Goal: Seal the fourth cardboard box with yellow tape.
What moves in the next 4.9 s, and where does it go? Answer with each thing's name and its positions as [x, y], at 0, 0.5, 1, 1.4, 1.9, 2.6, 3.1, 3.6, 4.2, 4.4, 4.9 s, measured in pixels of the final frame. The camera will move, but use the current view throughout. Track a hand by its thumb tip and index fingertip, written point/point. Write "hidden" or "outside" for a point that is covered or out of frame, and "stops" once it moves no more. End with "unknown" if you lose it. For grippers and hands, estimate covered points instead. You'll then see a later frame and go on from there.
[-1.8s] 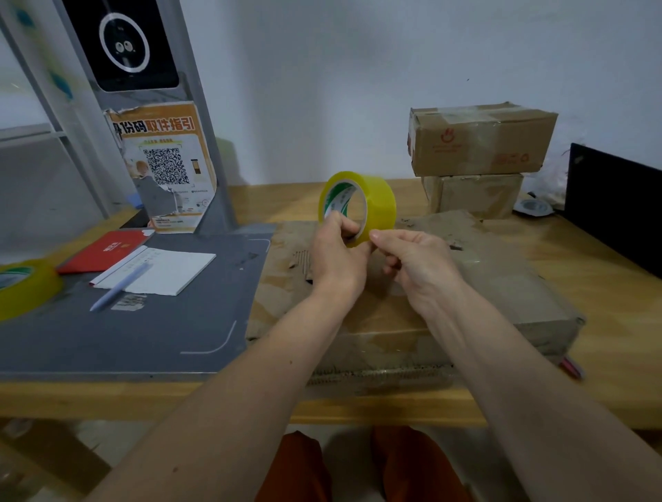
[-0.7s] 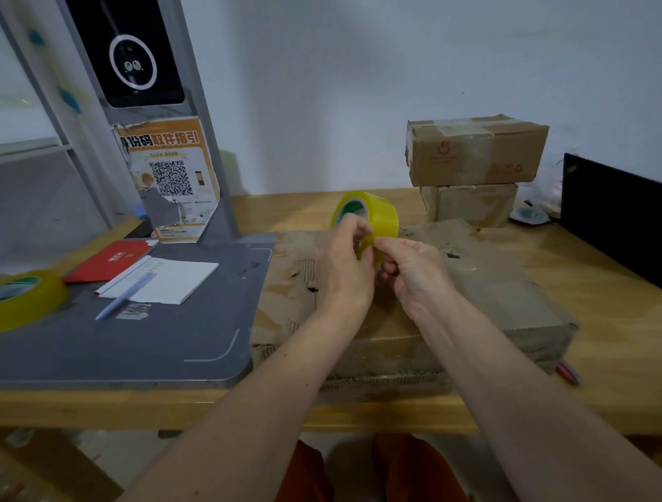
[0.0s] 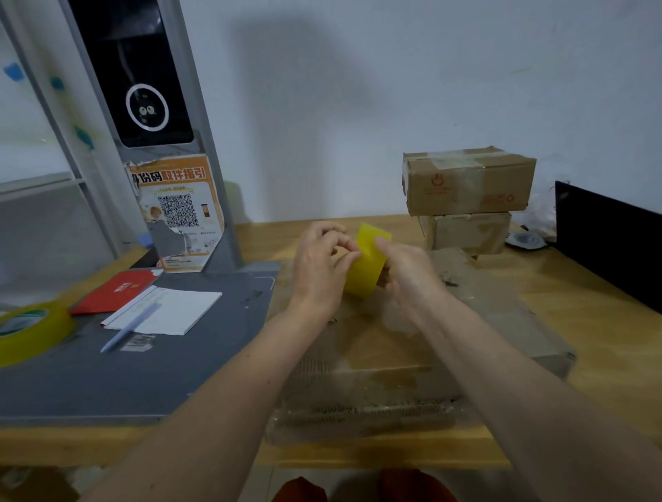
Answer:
yellow tape roll: [364, 261] [356, 262] [355, 261] [362, 259] [364, 259] [370, 259] [361, 265] [386, 227] [363, 269] [378, 274] [388, 276]
left hand: [355, 252]/[357, 254] [337, 250]/[339, 241] [326, 250]/[326, 255] [336, 261]/[340, 262] [349, 258]/[343, 256] [352, 261]/[357, 267] [351, 252]/[349, 254] [328, 237]/[326, 237] [279, 279]/[277, 300] [265, 278]/[258, 293] [277, 281]/[269, 298]
right hand: [371, 236]/[364, 249] [355, 268]/[352, 249] [345, 265]/[352, 247] [346, 273]/[365, 246] [345, 277]/[365, 247] [353, 272]/[367, 253] [337, 299]/[350, 264] [375, 232]/[398, 218] [375, 274]/[371, 266] [390, 270]/[389, 268] [400, 263]/[402, 270]

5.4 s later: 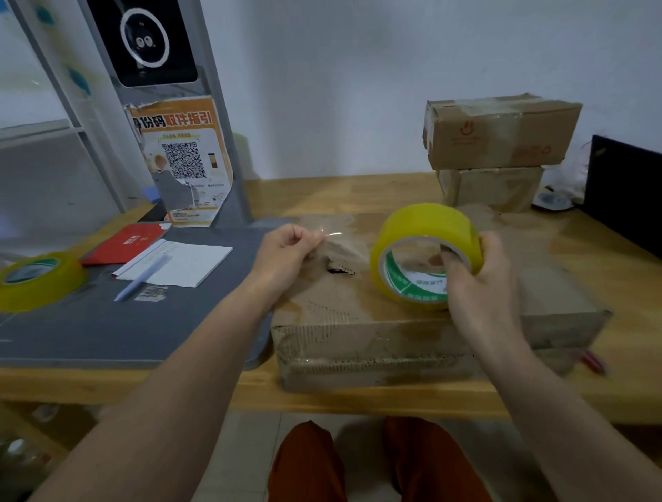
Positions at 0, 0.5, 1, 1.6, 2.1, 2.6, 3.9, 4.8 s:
yellow tape roll: [426, 256] [469, 231] [434, 245] [411, 244] [398, 244] [401, 244] [420, 259] [406, 257]
large flat cardboard box: [429, 297] [433, 286] [434, 280] [428, 284] [428, 284] [428, 284] [428, 284] [430, 296]
left hand: [324, 232]/[315, 249] [345, 242]/[346, 259] [344, 225]/[336, 228] [356, 222]/[343, 228] [343, 231]/[302, 213] [346, 249]/[363, 253] [360, 266]/[371, 251] [316, 225]/[306, 241]
right hand: [444, 245]/[449, 247] [487, 225]/[483, 227] [430, 230]/[454, 212] [396, 206]/[423, 183] [377, 209]/[377, 183] [386, 225]/[398, 178] [443, 182]/[419, 213] [511, 269]/[540, 284]

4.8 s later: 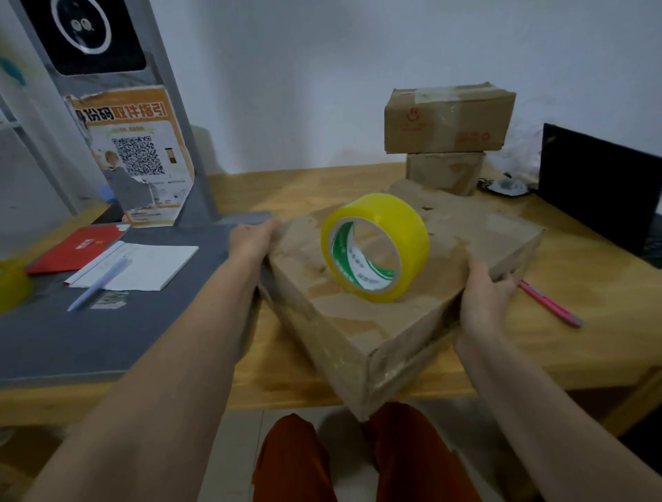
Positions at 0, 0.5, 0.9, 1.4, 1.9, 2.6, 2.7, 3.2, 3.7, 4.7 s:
yellow tape roll: [374, 247] [382, 241] [388, 236] [397, 228] [405, 226] [425, 226] [426, 227] [462, 266] [459, 277] [449, 164]
large flat cardboard box: [398, 285] [341, 270] [321, 279] [314, 279] [314, 282] [312, 280] [310, 280] [313, 282] [309, 282] [318, 252]
left hand: [283, 220]/[274, 237] [213, 229]/[209, 240] [233, 253]/[207, 253] [409, 296]/[355, 246] [378, 307]/[307, 254] [415, 322]/[354, 241] [415, 322]/[353, 242] [417, 325]/[353, 244] [454, 335]/[424, 253] [265, 224]/[249, 232]

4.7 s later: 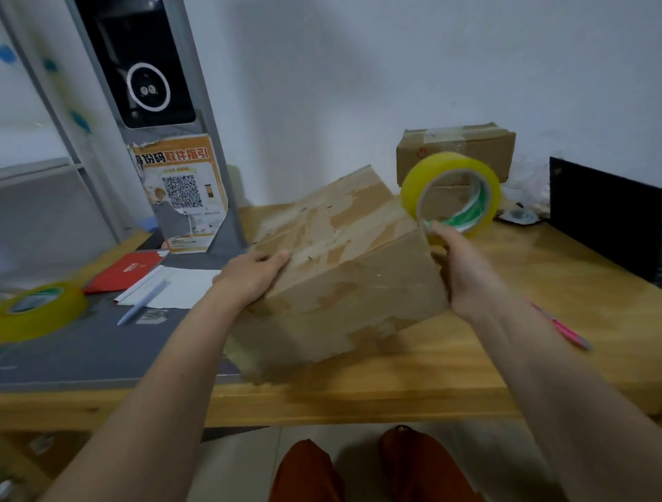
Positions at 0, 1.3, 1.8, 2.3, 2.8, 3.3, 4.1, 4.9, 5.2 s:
yellow tape roll: [451, 196] [352, 122] [365, 124] [378, 121] [432, 170] [425, 174] [299, 231] [347, 257] [350, 256]
large flat cardboard box: [336, 271] [337, 266] [339, 267] [336, 267] [332, 265] [331, 262] [375, 289] [383, 298] [386, 297]
left hand: [291, 248]/[276, 255] [314, 179]/[307, 145] [357, 175]/[339, 152] [355, 171]/[315, 141] [347, 179]/[337, 148] [314, 172]/[316, 180] [285, 259]/[291, 260] [318, 305]/[308, 273] [326, 303]/[314, 272]
right hand: [424, 221]/[407, 237] [351, 122]/[375, 128] [372, 147]/[372, 134] [372, 151]/[376, 139] [432, 191]/[423, 167] [392, 202]/[376, 198] [316, 231]/[322, 235] [362, 260]/[360, 248] [359, 258]/[366, 245]

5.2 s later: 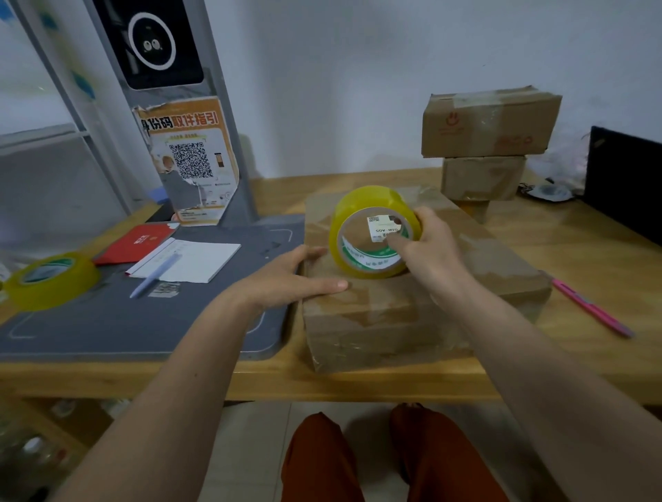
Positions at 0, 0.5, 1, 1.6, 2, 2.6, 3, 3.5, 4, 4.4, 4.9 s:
yellow tape roll: [374, 232] [424, 226] [430, 226] [459, 225] [484, 224] [483, 223] [472, 225] [474, 225] [466, 226] [528, 221] [519, 221]
left hand: [350, 282]/[334, 249] [388, 287]/[336, 237] [422, 285]/[359, 225] [420, 285]/[354, 228] [419, 285]/[357, 233] [425, 286]/[366, 237] [493, 303]/[425, 242] [444, 309]/[388, 243] [502, 333]/[440, 244] [495, 330]/[435, 244] [518, 338]/[469, 243]
right hand: [385, 234]/[392, 220] [435, 222]/[432, 199] [441, 232]/[445, 210] [470, 207]/[468, 192] [486, 217]/[491, 206] [495, 212]/[502, 193] [488, 209]/[489, 207] [490, 214]/[489, 211] [475, 225]/[479, 226] [533, 215]/[535, 209] [522, 227]/[520, 231]

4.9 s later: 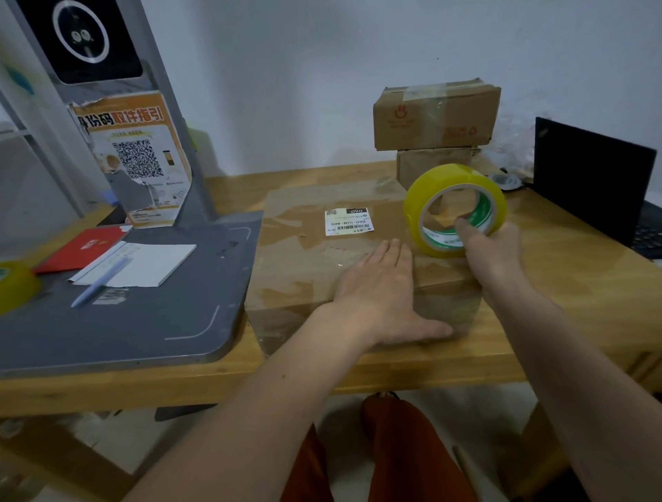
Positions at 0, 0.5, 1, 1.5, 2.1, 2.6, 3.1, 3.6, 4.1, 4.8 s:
yellow tape roll: [454, 210] [456, 210] [486, 210] [520, 244] [502, 273] [472, 271] [450, 177] [384, 47] [374, 66] [438, 47]
large flat cardboard box: [362, 267] [360, 267] [360, 265] [363, 263] [364, 260] [341, 268] [323, 248] [367, 224] [354, 231] [353, 229]
left hand: [451, 324]/[409, 234] [422, 312]/[369, 231] [453, 295]/[398, 223] [453, 296]/[403, 225] [501, 275]/[478, 232] [333, 232]/[289, 228] [272, 214]/[262, 228] [307, 171]/[342, 197] [339, 126]/[290, 49] [345, 122]/[320, 63]
right hand: [457, 216]/[455, 220] [461, 216]/[457, 222] [491, 203]/[486, 203] [531, 237]/[524, 236] [507, 270]/[505, 263] [470, 270]/[473, 265] [435, 208]/[425, 190] [385, 49]/[395, 47] [387, 68]/[394, 38] [447, 31]/[454, 33]

